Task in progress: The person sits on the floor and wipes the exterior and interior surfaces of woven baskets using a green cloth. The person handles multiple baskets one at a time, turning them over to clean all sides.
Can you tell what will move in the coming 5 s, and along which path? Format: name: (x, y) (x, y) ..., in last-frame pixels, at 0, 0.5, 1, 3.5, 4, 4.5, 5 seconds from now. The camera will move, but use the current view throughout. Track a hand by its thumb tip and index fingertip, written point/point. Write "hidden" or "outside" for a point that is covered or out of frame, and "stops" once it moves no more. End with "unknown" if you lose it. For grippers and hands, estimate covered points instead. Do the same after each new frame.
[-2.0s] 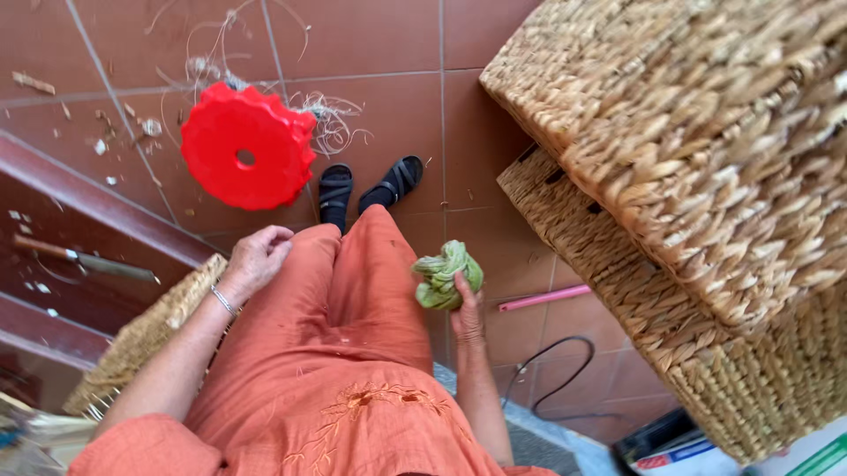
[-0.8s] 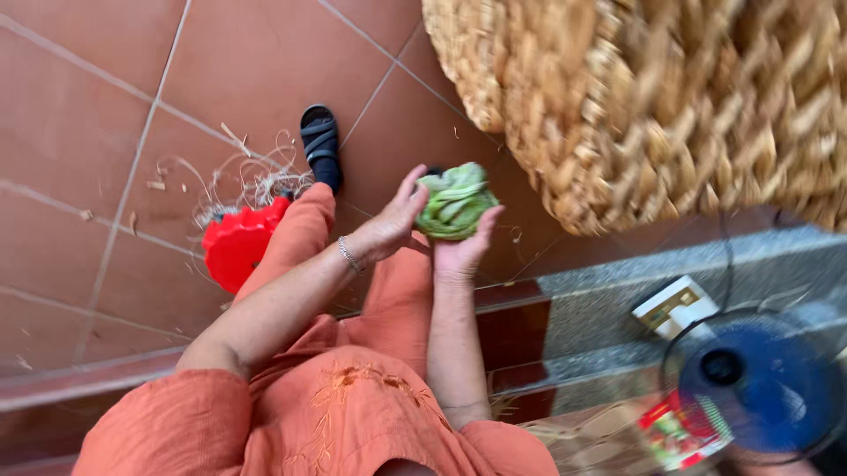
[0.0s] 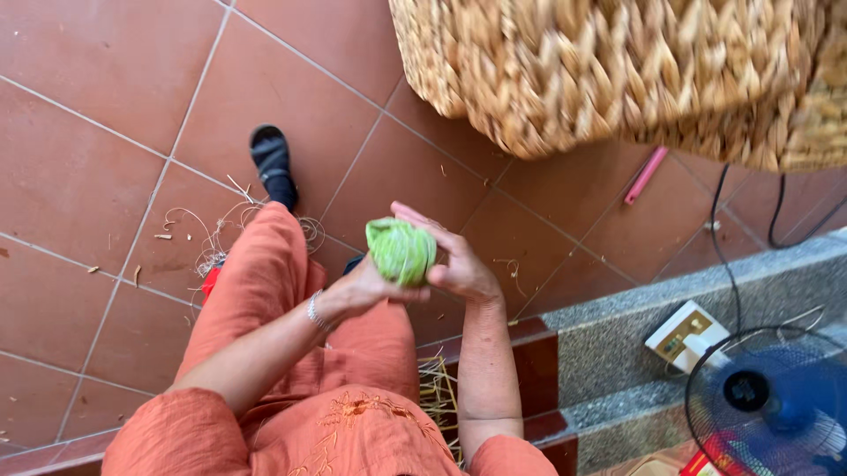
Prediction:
green cloth: (400, 251) (217, 223) (163, 16) hidden hidden outside outside
left hand: (421, 298)/(423, 264) (211, 218)/(287, 191) (213, 51)/(233, 43) unknown
right hand: (434, 266)/(398, 204) (251, 188)/(175, 155) outside unknown

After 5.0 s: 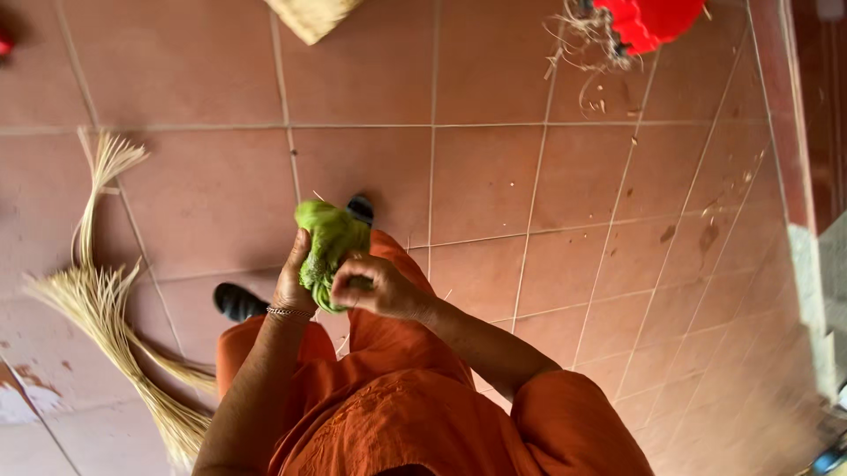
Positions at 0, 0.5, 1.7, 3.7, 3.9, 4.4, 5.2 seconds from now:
green cloth: (331, 251) (423, 195) outside outside outside outside (345, 36)
small rectangular woven basket: outside outside outside (452, 125) (427, 80) (438, 66) (397, 81)
red plastic wheeled stool: (648, 19) (648, 19) (648, 19) (648, 19) (648, 19) (648, 19) (548, 35)
left hand: (297, 229)/(332, 217) (426, 164)/(423, 155) outside (453, 216)/(444, 205) unknown
right hand: (334, 289)/(333, 279) (437, 129)/(423, 154) outside outside outside outside (347, 38)/(308, 32)

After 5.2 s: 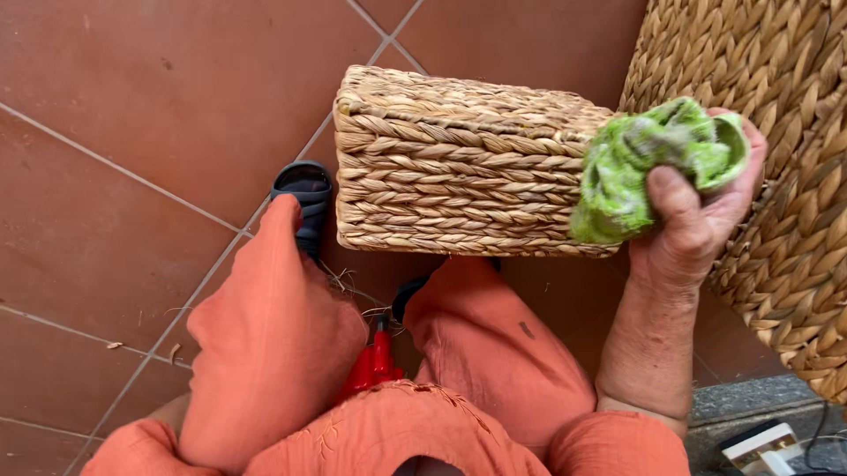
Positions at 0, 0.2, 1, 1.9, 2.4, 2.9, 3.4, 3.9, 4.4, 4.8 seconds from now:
green cloth: (648, 169) (681, 204) (629, 162) (630, 195) (632, 171) (519, 190) (393, 251) (487, 235) (641, 249) (505, 227)
small rectangular woven basket: (476, 164) (485, 178) (491, 138) (502, 188) (488, 188) (515, 181) (520, 179) (513, 206) (495, 231) (504, 203)
red plastic wheeled stool: (373, 368) (365, 346) (355, 358) stops
left hand: (323, 282)/(295, 226) (390, 291)/(325, 179) (252, 70)/(259, 6) (424, 224)/(395, 129) (413, 234)/(371, 155) (412, 241)/(378, 157) (405, 231)/(386, 148) (425, 246)/(378, 167) (415, 278)/(393, 220) (403, 232)/(359, 134)
right hand: (662, 176)/(713, 124) (710, 199)/(743, 174) (588, 148)/(632, 106) (595, 167)/(643, 151) (636, 152)/(668, 141) (528, 201)/(525, 173) (394, 256)/(380, 243) (475, 243)/(482, 209) (624, 227)/(683, 229) (501, 240)/(508, 231)

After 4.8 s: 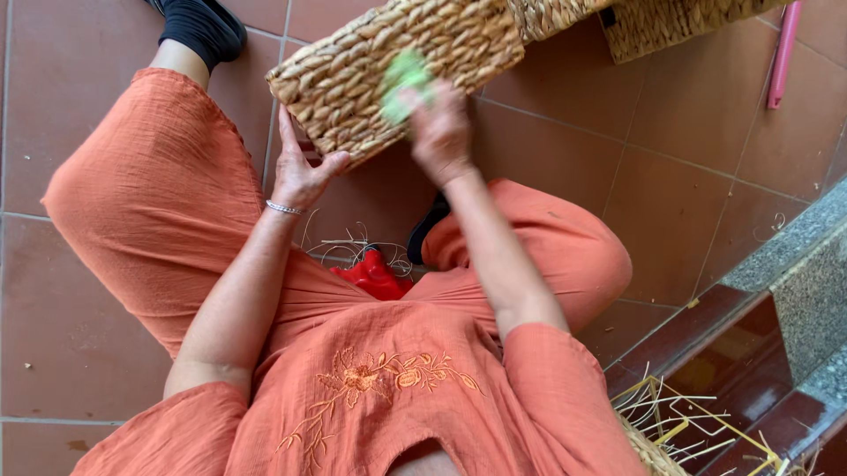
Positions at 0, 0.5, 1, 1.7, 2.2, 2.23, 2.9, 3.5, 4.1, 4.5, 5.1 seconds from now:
green cloth: (406, 86) (336, 132) (467, 45) (464, 26) (394, 163) (399, 167) (328, 106) (285, 112) (251, 144) (452, 80) (474, 60)
small rectangular woven basket: (397, 73) (392, 60) (399, 92) (403, 99) (415, 106) (418, 105) (354, 93) (350, 88) (354, 105) (359, 116) (364, 116)
left hand: (348, 151)/(273, 92) (347, 141)/(271, 71) (371, 180)/(295, 120) (373, 205)/(316, 153) (318, 133)/(347, 149) (323, 133)/(354, 148) (323, 144)/(255, 92) (297, 111)/(240, 82) (256, 107)/(258, 113) (257, 108)/(269, 112) (275, 109)/(268, 120)
right hand: (415, 103)/(408, 84) (347, 141)/(319, 131) (441, 56)/(469, 15) (469, 42)/(467, 7) (416, 171)/(395, 168) (417, 173)/(396, 168) (347, 138)/(331, 106) (296, 122)/(289, 93) (279, 152)/(256, 126) (428, 85)/(457, 61) (455, 45)/(472, 31)

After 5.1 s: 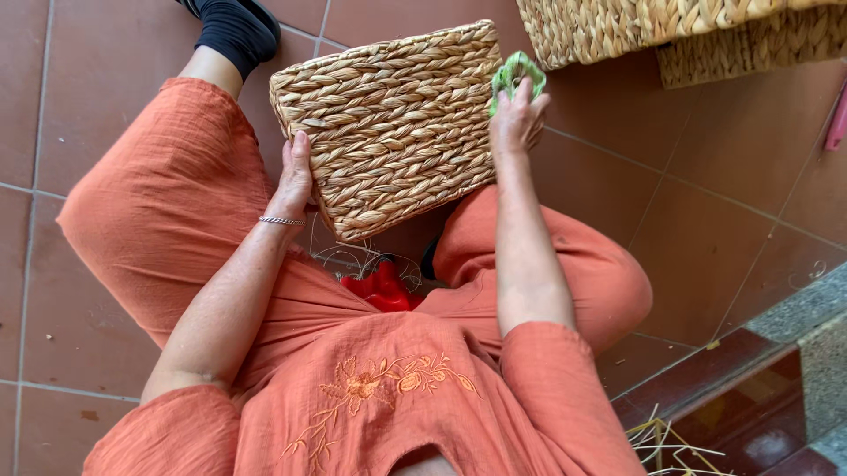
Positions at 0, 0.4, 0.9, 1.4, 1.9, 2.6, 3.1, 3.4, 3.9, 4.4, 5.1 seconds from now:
green cloth: (517, 79) (341, 164) (382, 143) (511, 123) (446, 89) (439, 103) (408, 98) (465, 76) (365, 129) (518, 99) (496, 98)
small rectangular woven basket: (394, 128) (398, 124) (398, 121) (402, 122) (406, 123) (406, 128) (408, 129) (398, 131) (416, 128) (424, 140) (422, 134)
left hand: (304, 119)/(296, 123) (305, 115)/(286, 123) (317, 109)/(282, 113) (338, 116)/(291, 112) (339, 124)/(323, 118) (354, 166)/(329, 141) (355, 181)/(291, 103) (362, 198)/(297, 119) (354, 204)/(297, 111) (354, 210)/(306, 120) (358, 226)/(303, 119)
right hand: (498, 62)/(519, 48) (352, 187)/(344, 156) (381, 169)/(389, 144) (503, 120)/(518, 97) (447, 97)/(453, 64) (443, 107)/(453, 96) (408, 118)/(427, 96) (461, 85)/(490, 79) (365, 154)/(382, 141) (483, 114)/(508, 105) (461, 115)/(481, 118)

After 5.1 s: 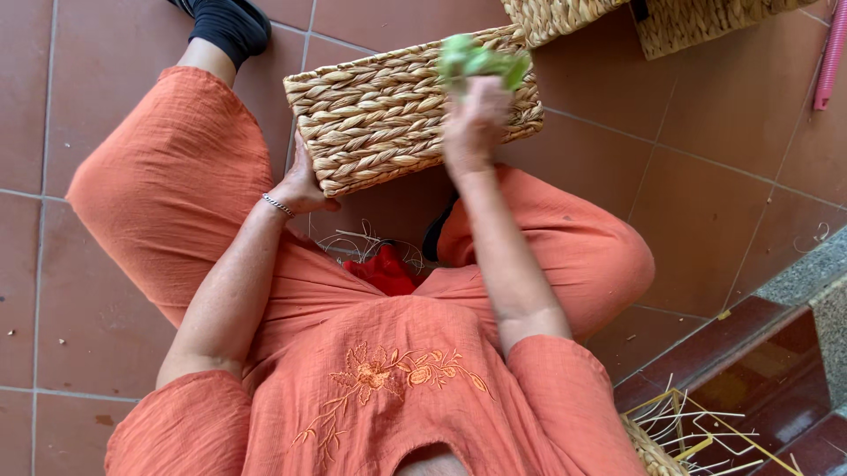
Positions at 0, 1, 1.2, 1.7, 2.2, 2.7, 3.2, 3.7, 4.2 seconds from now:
green cloth: (479, 63) (343, 164) (391, 112) (327, 153) (477, 85) (377, 110) (329, 113) (469, 61) (334, 113)
small rectangular woven basket: (413, 111) (407, 121) (408, 124) (405, 113) (409, 110) (407, 119) (390, 120) (373, 119) (405, 108)
left hand: (359, 203)/(299, 103) (338, 141)/(269, 106) (313, 131)/(270, 102) (304, 122)/(276, 78) (293, 106)/(274, 81) (327, 117)/(277, 65) (333, 157)/(332, 119) (480, 103)/(505, 57) (344, 172)/(365, 140)
right hand: (448, 83)/(467, 85) (343, 171)/(340, 169) (424, 124)/(422, 107) (316, 176)/(310, 146) (478, 109)/(486, 84) (390, 112)/(377, 93) (469, 92)/(521, 68) (502, 97)/(531, 72) (518, 90)/(527, 84)

